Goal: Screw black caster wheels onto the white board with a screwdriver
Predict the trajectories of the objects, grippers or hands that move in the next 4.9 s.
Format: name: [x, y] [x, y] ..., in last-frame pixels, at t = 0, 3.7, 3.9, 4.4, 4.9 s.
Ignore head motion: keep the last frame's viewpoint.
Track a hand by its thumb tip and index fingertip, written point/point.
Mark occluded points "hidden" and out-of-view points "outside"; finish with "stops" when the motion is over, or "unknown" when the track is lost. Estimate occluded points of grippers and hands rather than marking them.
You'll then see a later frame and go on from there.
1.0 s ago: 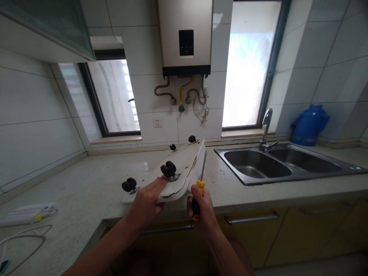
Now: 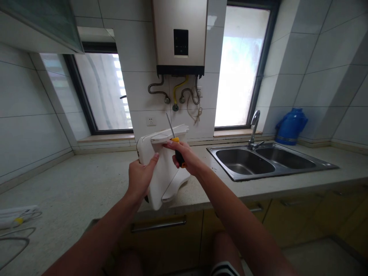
white board with black caster wheels: [162, 167] [205, 157] stops
yellow and black screwdriver: [175, 142] [189, 213] [175, 169] [163, 162] [164, 159]
white wavy side rail: [170, 134] [186, 153] stops
left hand: [158, 153]/[154, 157] [195, 170]/[189, 160] [175, 162]/[172, 160] [160, 162]/[161, 160] [153, 158]/[159, 157]
right hand: [166, 140]/[167, 147] [176, 202]/[176, 207] [167, 168]/[169, 171] [157, 161]/[159, 162] [158, 157]/[160, 155]

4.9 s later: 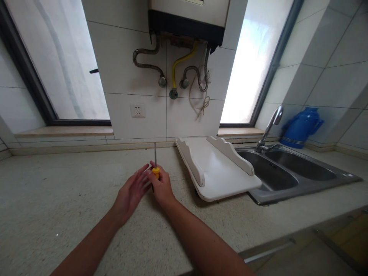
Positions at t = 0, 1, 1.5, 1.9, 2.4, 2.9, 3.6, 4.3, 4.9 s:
yellow and black screwdriver: [156, 171] [151, 175] [150, 175] [150, 175] [150, 175] [149, 175] [132, 199] outside [246, 265]
right hand: [147, 168]/[149, 163] [141, 172]/[139, 173] [141, 172]/[141, 170] [141, 172]/[141, 170] [141, 172]/[140, 170] [140, 173]/[139, 172] [117, 208]/[116, 204] [241, 266]/[242, 254] [233, 256]/[236, 248]

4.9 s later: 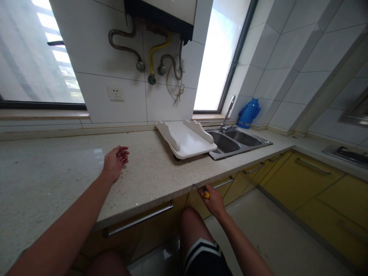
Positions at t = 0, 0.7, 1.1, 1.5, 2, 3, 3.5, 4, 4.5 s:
white board with black caster wheels: [186, 139] [186, 139] [186, 139] [186, 139] [184, 140] [165, 161] [168, 154] [168, 149] [172, 156]
yellow and black screwdriver: [206, 195] [207, 197] [213, 191] [186, 160] [188, 166] [206, 183] [216, 171] [213, 157] [224, 161]
white wavy side rail: [168, 135] [168, 135] [168, 135] [168, 135] [165, 139] [151, 171] [163, 163] [163, 157] [172, 167]
left hand: [121, 147]/[126, 149] [123, 147]/[127, 149] [126, 147]/[129, 149] [126, 146]/[129, 149] [126, 146]/[130, 149] [106, 143]/[107, 143] [117, 149]/[116, 147] [118, 149]/[124, 147] [113, 164]/[120, 158]
right hand: [199, 192]/[201, 189] [200, 195]/[202, 192] [203, 180]/[203, 181] [182, 160]/[181, 149] [186, 161]/[184, 155] [199, 178]/[188, 174] [207, 167]/[200, 159] [202, 159]/[200, 152] [211, 165]/[208, 156]

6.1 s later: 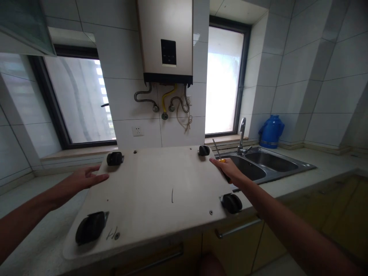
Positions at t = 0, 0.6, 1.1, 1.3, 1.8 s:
yellow and black screwdriver: [222, 162] [211, 163] [203, 164] stops

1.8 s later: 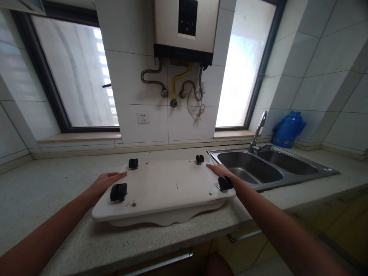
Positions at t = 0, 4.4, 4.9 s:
left hand: [128, 172]/[125, 176] [129, 188]/[134, 190] unknown

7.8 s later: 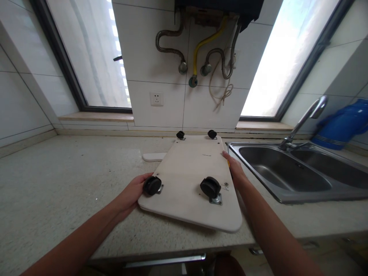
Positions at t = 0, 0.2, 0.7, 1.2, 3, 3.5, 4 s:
white wavy side rail: [155, 157] [155, 157] [155, 157] [155, 157] [161, 156] [152, 159] [103, 160]
left hand: [160, 184]/[163, 177] [158, 178]/[163, 175] [159, 184]/[163, 177] [158, 181]/[161, 175] [160, 159]/[157, 161] [137, 165]/[134, 167] [86, 174]/[81, 180]

